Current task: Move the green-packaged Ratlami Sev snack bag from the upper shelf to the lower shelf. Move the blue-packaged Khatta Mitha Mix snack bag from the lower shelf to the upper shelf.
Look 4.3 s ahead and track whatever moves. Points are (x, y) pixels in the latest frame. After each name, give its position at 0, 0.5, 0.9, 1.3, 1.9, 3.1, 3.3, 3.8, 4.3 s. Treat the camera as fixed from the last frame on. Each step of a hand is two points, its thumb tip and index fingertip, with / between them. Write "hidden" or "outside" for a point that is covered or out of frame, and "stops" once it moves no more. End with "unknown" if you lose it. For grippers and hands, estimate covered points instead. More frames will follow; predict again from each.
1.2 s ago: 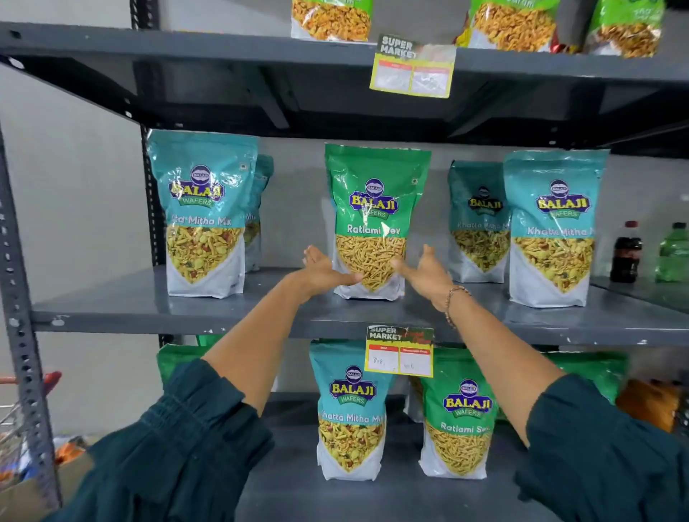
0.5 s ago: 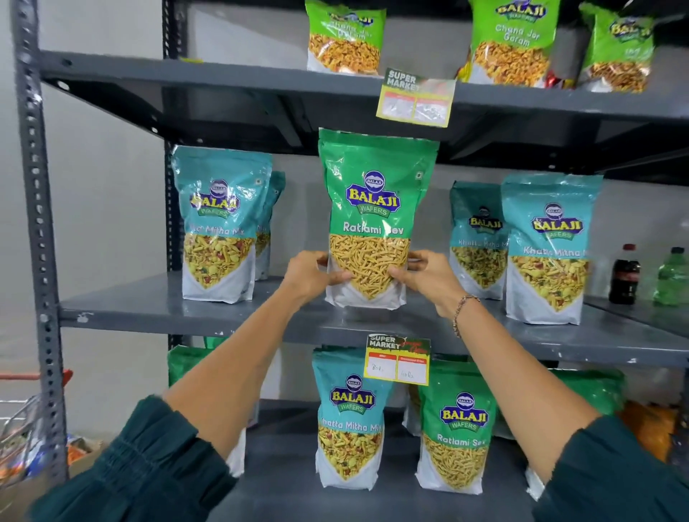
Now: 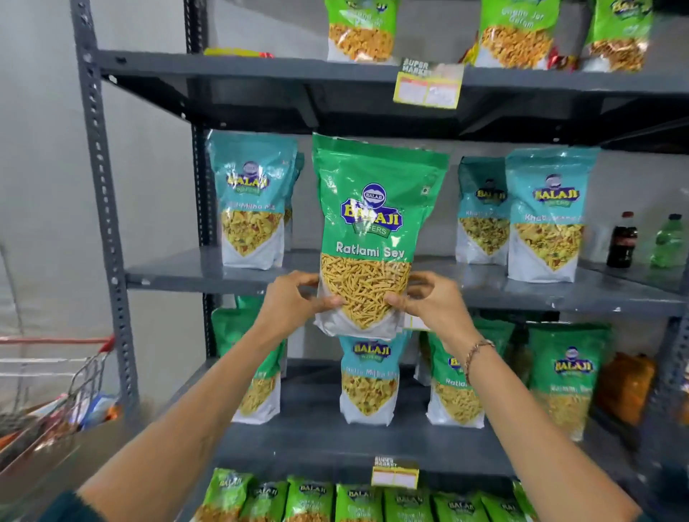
green Ratlami Sev snack bag: (371, 237) (335, 368) (310, 383) stops
blue Khatta Mitha Mix snack bag: (370, 369) (370, 369) (370, 369) (370, 369) (370, 369) (429, 410) (428, 392) (394, 243) (385, 196)
left hand: (344, 301)/(334, 283) (318, 429)/(297, 403) (301, 432)/(281, 419) (296, 424)/(274, 411) (378, 402)/(353, 391) (408, 478)/(388, 439) (408, 472)/(378, 424) (382, 324)/(360, 293) (379, 248)/(362, 234)
right hand: (383, 300)/(399, 280) (350, 425)/(363, 392) (324, 425)/(337, 399) (324, 416)/(332, 400) (383, 408)/(406, 390) (430, 483)/(453, 469) (433, 476)/(455, 456) (410, 321)/(424, 301) (395, 248)/(407, 238)

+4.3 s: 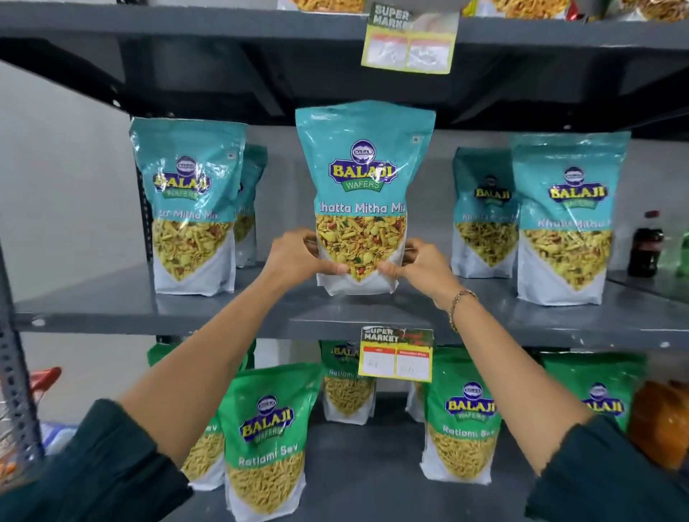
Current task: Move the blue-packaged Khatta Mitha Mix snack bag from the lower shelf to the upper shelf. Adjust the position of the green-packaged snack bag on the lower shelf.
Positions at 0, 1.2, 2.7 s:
green Ratlami Sev snack bag: (267, 439) (267, 439) (351, 404)
blue Khatta Mitha Mix snack bag: (362, 198) (370, 217) (369, 230)
left hand: (350, 269)/(330, 249) (358, 272)/(341, 261) (340, 460)/(323, 440)
right hand: (373, 267)/(391, 252) (379, 274)/(387, 266) (355, 468)/(367, 440)

